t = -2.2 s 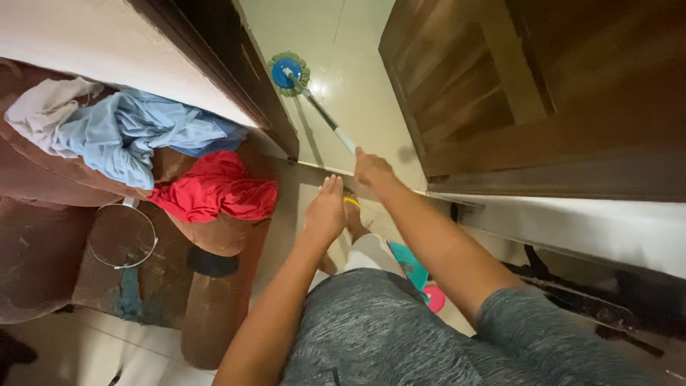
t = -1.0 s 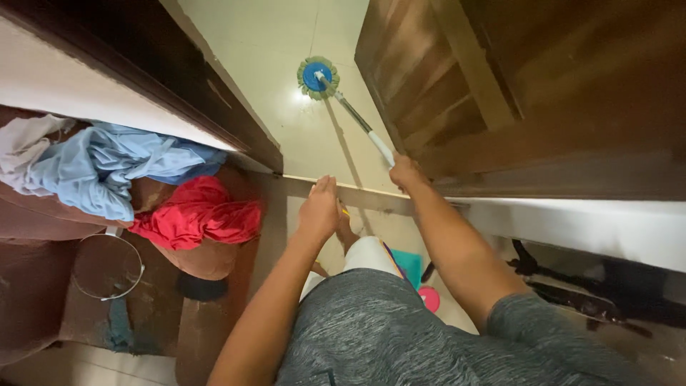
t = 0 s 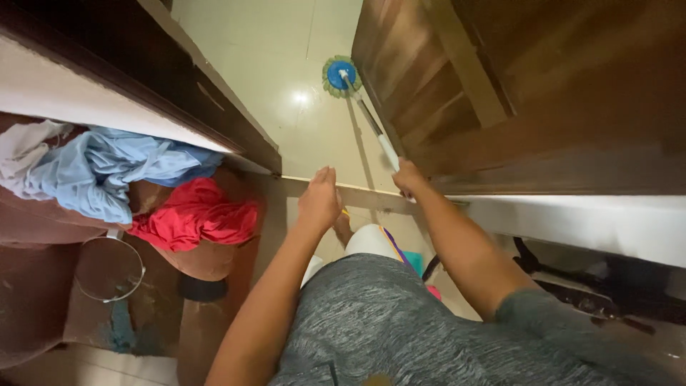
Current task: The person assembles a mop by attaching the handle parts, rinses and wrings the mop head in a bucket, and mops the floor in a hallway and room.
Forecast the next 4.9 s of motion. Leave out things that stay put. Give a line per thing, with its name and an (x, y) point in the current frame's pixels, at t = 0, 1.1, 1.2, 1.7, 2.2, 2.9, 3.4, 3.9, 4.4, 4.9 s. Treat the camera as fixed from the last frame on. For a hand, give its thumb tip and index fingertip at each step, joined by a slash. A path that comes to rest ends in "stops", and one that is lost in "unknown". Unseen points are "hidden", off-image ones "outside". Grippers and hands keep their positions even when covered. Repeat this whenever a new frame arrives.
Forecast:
spin mop with blue head and white-gripped metal handle: (368, 112) (329, 224) (339, 224) (398, 249) (368, 214) (342, 201) (353, 194) (358, 191) (374, 184) (361, 181)
left hand: (334, 192)/(331, 170) (349, 274)/(355, 252) (351, 273)/(356, 252) (350, 269)/(355, 247) (345, 261)/(349, 239) (342, 251)/(346, 230) (363, 241)/(370, 222) (371, 233)/(376, 211) (375, 226)/(378, 206) (380, 223)/(385, 201)
right hand: (395, 175)/(396, 167) (373, 305)/(377, 283) (386, 308)/(390, 285) (415, 334)/(421, 309) (376, 289)/(385, 264) (388, 271)/(382, 246) (396, 255)/(396, 238) (401, 248)/(399, 231) (427, 234)/(409, 218) (403, 239)/(394, 219)

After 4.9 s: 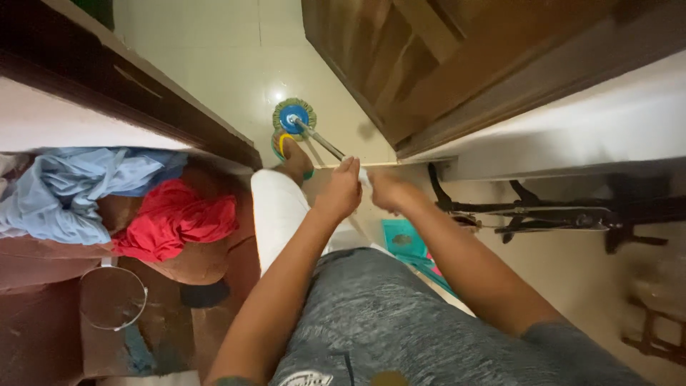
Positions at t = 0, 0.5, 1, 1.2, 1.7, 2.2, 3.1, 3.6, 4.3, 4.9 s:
spin mop with blue head and white-gripped metal handle: (327, 145) (350, 149) (371, 148) (383, 149) (431, 161) (429, 165) (426, 160) (428, 153) (403, 142) (318, 113)
left hand: (357, 184)/(357, 160) (356, 192)/(355, 169) (372, 199)/(375, 178) (377, 199)/(381, 177) (398, 208)/(407, 189) (404, 211)/(413, 193) (397, 211)/(406, 193) (386, 208)/(393, 186) (364, 203)/(366, 178) (329, 209)/(328, 184)
right hand: (381, 193)/(370, 177) (405, 197)/(398, 177) (427, 199)/(421, 178) (442, 200)/(431, 182) (499, 216)/(480, 191) (482, 225)/(471, 199) (486, 215)/(465, 192) (489, 202)/(471, 184) (459, 194)/(445, 169) (349, 173)/(348, 155)

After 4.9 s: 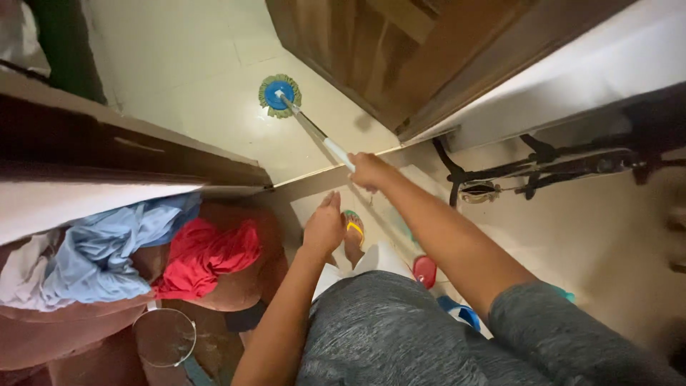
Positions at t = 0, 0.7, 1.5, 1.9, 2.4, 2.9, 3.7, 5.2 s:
spin mop with blue head and white-gripped metal handle: (311, 124) (328, 165) (339, 132) (414, 183) (375, 158) (285, 109) (290, 153) (442, 229)
left hand: (342, 216)/(336, 192) (332, 201)/(328, 177) (331, 208)/(324, 183) (367, 204)/(369, 182) (353, 197)/(353, 175) (314, 212)/(303, 191) (316, 214)/(306, 193) (387, 230)/(390, 216)
right hand: (353, 176)/(349, 157) (390, 221)/(386, 199) (393, 185)/(390, 171) (465, 251)/(463, 230) (421, 223)/(419, 201) (329, 152)/(325, 136) (361, 168)/(350, 161) (529, 308)/(512, 274)

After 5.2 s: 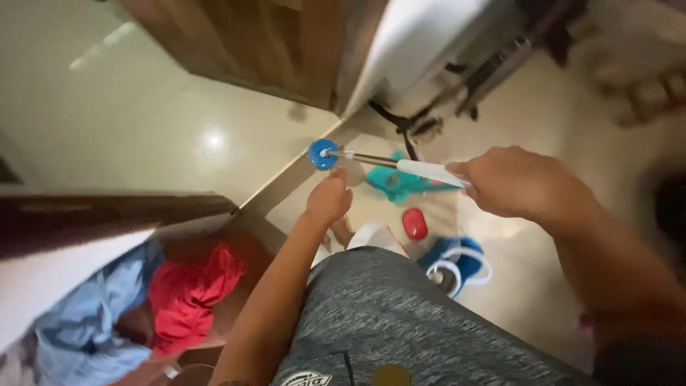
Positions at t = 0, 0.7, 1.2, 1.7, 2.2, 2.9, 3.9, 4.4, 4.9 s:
spin mop with blue head and white-gripped metal handle: (375, 160) (411, 256) (516, 305) (582, 342) (607, 326) outside outside (650, 346) (685, 378)
left hand: (345, 191)/(343, 179) (436, 282)/(437, 272) (483, 287)/(494, 284) (608, 371)/(642, 361) (667, 365)/outside (517, 339)/(528, 331) outside outside outside
right hand: (473, 190)/(451, 170) (519, 354)/(499, 324) (594, 372)/(610, 341) (518, 338)/(532, 313) (587, 328)/(590, 323) outside (601, 342)/(603, 328) (598, 351)/(606, 338) (662, 385)/(670, 363)

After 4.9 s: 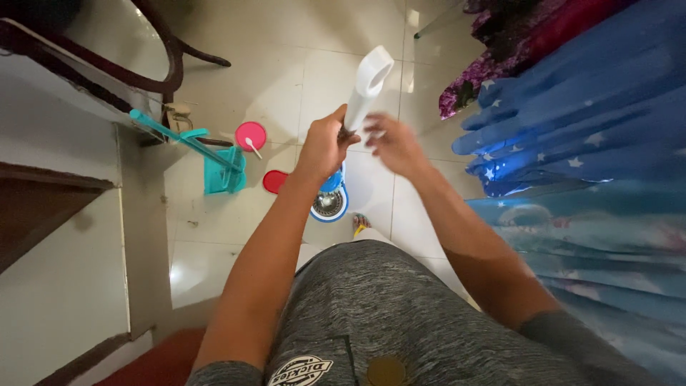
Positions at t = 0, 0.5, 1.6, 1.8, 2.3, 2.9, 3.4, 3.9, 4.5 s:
spin mop with blue head and white-gripped metal handle: (347, 129) (343, 126) (338, 138) (327, 151) (314, 147) (321, 156) (329, 140) (327, 144) (325, 152)
left hand: (357, 137)/(355, 113) (353, 135)/(348, 117) (335, 146)/(324, 123) (323, 159)/(315, 139) (304, 169)/(301, 155) (317, 174)/(313, 163) (331, 148)/(331, 125) (324, 150)/(324, 132) (316, 151)/(313, 134)
right hand: (372, 143)/(364, 120) (345, 116)/(347, 94) (343, 137)/(341, 126) (353, 144)/(348, 139) (336, 142)/(334, 138) (340, 162)/(340, 163) (343, 135)/(343, 130) (339, 134)/(339, 130) (342, 155)/(341, 155)

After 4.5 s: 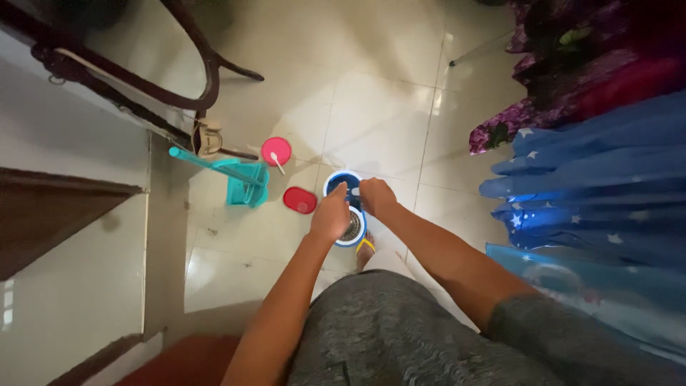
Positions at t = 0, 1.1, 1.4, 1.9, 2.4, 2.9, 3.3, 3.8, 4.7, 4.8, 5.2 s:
spin mop with blue head and white-gripped metal handle: (353, 192) (365, 189) (358, 187) (352, 195) (355, 188) (354, 193) (351, 194) (354, 186) (359, 214) (357, 223) (363, 267)
left hand: (346, 200)/(345, 182) (354, 210)/(360, 186) (340, 215)/(343, 190) (343, 229)/(345, 203) (361, 205)/(364, 184) (344, 209)/(346, 188) (335, 217)/(334, 197) (332, 211)/(335, 189) (331, 220)/(339, 198) (333, 223)/(340, 202) (355, 237)/(358, 213)
right hand: (369, 198)/(368, 197) (383, 186)/(384, 182) (379, 188)/(378, 186) (371, 205)/(370, 205) (376, 189)/(381, 188) (369, 202)/(372, 200) (372, 204)/(373, 200) (364, 181)/(372, 170) (393, 177)/(416, 171) (399, 184)/(424, 178) (409, 227)/(438, 225)

